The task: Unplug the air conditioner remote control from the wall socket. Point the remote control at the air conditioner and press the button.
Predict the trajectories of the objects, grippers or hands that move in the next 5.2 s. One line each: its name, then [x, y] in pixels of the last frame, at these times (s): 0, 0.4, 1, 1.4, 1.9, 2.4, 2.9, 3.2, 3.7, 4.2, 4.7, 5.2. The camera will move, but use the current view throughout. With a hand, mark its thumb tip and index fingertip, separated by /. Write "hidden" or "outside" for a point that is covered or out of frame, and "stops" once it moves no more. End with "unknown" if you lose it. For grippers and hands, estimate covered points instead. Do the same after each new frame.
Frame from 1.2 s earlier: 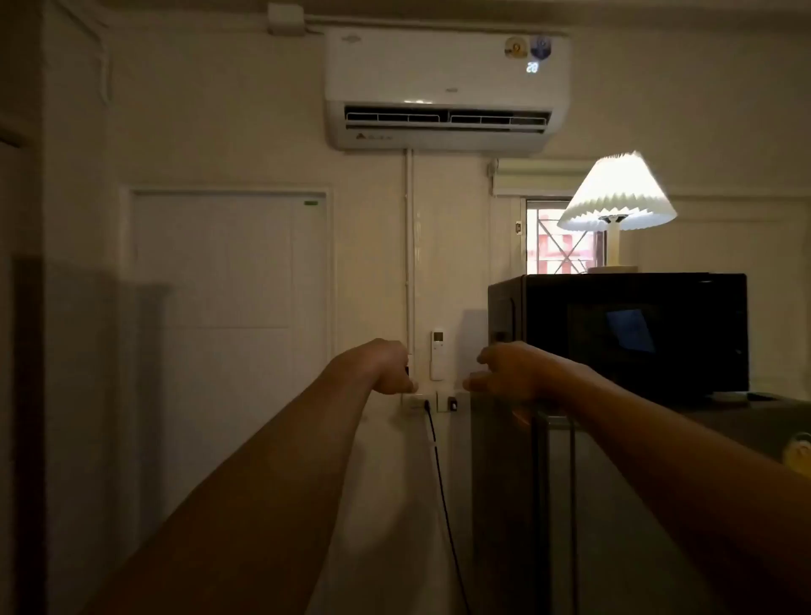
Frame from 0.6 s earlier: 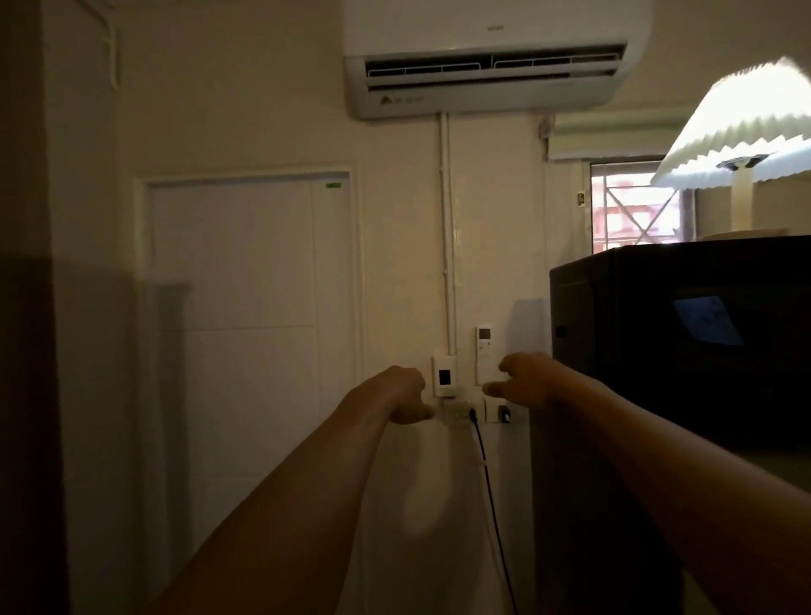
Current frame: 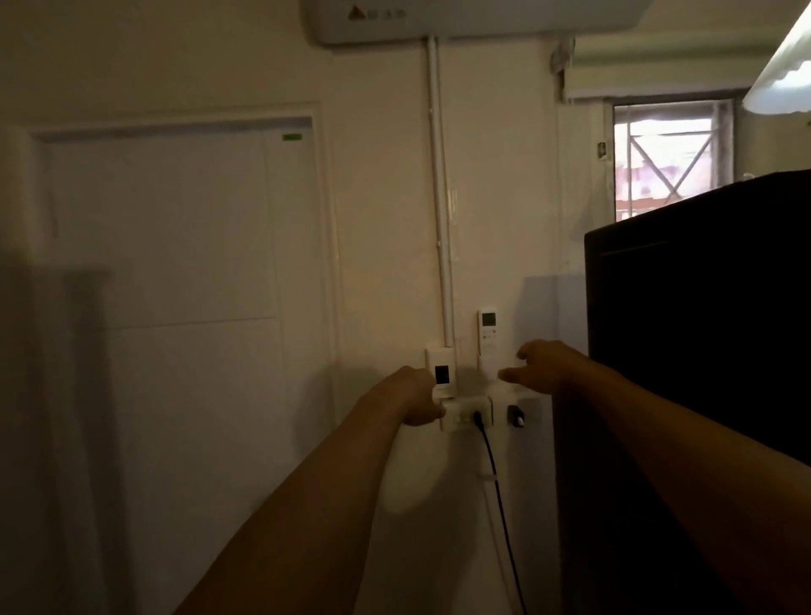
white AUX remote control: [488, 341] [488, 341] [488, 341] [489, 344] [492, 286] [504, 306] [493, 300] [500, 296] [520, 241] [567, 170] [585, 158] [581, 159]
left hand: [445, 406]/[429, 379] [445, 382]/[437, 376] [469, 367]/[465, 373] [485, 364]/[480, 368] [482, 365]/[484, 365] [489, 310]/[491, 315] [485, 308]/[485, 307] [491, 304]/[492, 303] [511, 252]/[513, 252] [555, 188]/[560, 184] [570, 173]/[574, 172] [566, 173]/[570, 172]
right hand: [496, 370]/[519, 352] [484, 345]/[513, 338] [478, 321]/[501, 325] [470, 324]/[494, 329] [474, 266]/[496, 265] [485, 284]/[508, 286] [490, 306]/[494, 306] [497, 306]/[499, 302] [519, 253]/[522, 247] [567, 186]/[574, 178] [585, 141]/[592, 144] [579, 144]/[584, 148]

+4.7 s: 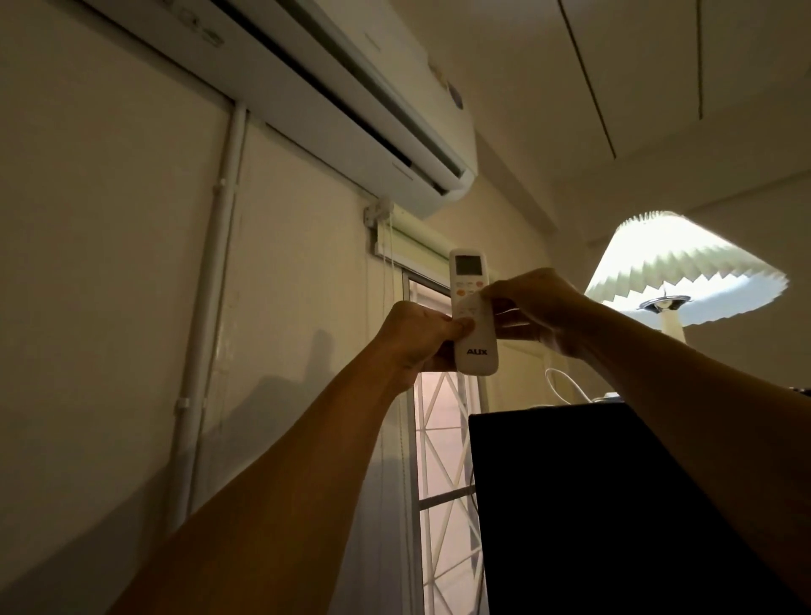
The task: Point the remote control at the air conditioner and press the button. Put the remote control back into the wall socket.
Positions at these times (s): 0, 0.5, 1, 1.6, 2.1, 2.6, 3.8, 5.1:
white AUX remote control: [473, 312] [463, 311] [461, 313] [453, 327] [420, 342] [375, 365] [270, 544] outside
left hand: [472, 327]/[462, 327] [460, 324]/[451, 325] [459, 327]/[451, 327] [452, 341]/[446, 342] [415, 352]/[405, 354] [361, 391]/[357, 384] [261, 579]/[246, 568] outside
right hand: [482, 292]/[480, 298] [470, 293]/[469, 301] [467, 293]/[466, 302] [462, 304]/[460, 316] [400, 331]/[426, 339] [355, 358]/[379, 351] [236, 561]/[273, 539] outside

